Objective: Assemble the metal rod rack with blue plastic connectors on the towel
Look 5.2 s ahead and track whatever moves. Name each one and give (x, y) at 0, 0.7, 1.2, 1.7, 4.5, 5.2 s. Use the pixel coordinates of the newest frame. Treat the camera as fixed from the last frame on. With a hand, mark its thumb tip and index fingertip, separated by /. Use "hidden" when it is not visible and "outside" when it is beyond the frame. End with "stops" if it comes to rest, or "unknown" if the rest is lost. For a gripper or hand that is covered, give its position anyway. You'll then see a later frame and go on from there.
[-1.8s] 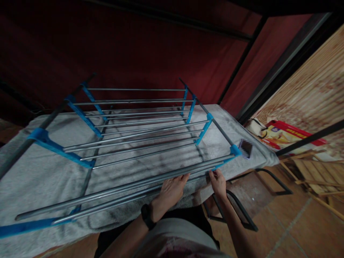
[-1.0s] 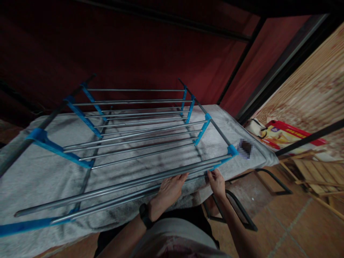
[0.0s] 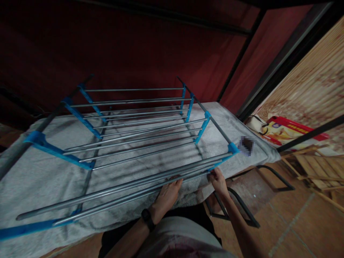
metal rod rack with blue connectors: (140, 147) (140, 147) (138, 147) (137, 146) (150, 146) (143, 147)
left hand: (173, 188)/(183, 179) (189, 183)/(196, 176) (206, 173)/(207, 171) (206, 173)/(206, 172) (59, 226)/(59, 223) (71, 218)/(67, 223)

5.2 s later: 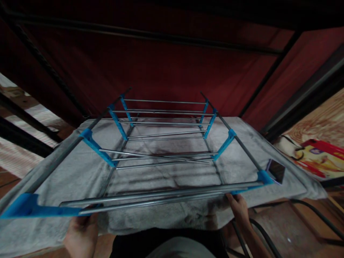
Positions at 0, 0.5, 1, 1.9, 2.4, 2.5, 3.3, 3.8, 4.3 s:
metal rod rack with blue connectors: (164, 154) (165, 155) (171, 158) stops
right hand: (227, 193)/(228, 200) (226, 194)/(226, 196) (215, 217)/(214, 209) (190, 222)/(178, 212) (181, 213)/(171, 204) (180, 209)/(170, 201) (176, 204)/(170, 201) stops

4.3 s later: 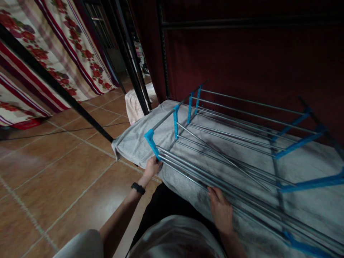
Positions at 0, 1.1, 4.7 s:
metal rod rack with blue connectors: (224, 153) (223, 155) (218, 148)
left hand: (161, 163)/(161, 162) (162, 163)/(162, 162) (240, 204)/(248, 204)

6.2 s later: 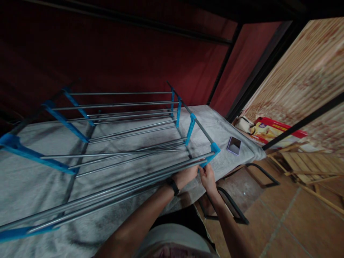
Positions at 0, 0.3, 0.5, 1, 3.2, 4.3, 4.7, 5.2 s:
metal rod rack with blue connectors: (132, 148) (132, 148) (132, 148) (132, 148) (121, 163) (118, 155) stops

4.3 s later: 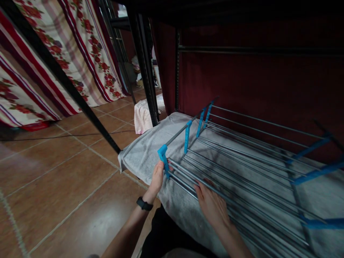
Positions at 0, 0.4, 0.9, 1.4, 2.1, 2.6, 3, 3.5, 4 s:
metal rod rack with blue connectors: (231, 166) (230, 166) (232, 168) (232, 170) (239, 171) (237, 171) (235, 170) stops
left hand: (161, 161)/(170, 166) (161, 161)/(167, 166) (163, 161)/(169, 165) (163, 162)/(170, 166) (158, 156)/(169, 155) (159, 155)/(171, 156) (158, 154)/(171, 155) (158, 151)/(172, 149) (159, 152)/(174, 152)
right hand: (197, 187)/(196, 184) (198, 189)/(194, 183) (199, 190)/(194, 183) (198, 191)/(194, 182) (195, 210)/(186, 191) (199, 188)/(191, 176) (199, 189)/(191, 179) (199, 183)/(193, 171) (201, 184)/(194, 173)

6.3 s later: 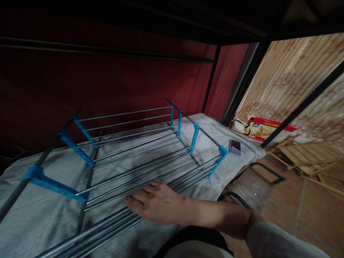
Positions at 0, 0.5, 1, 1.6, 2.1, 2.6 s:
right hand: (137, 209)/(132, 203) (201, 166)/(195, 156) (226, 142)/(217, 143) (224, 142)/(217, 142) stops

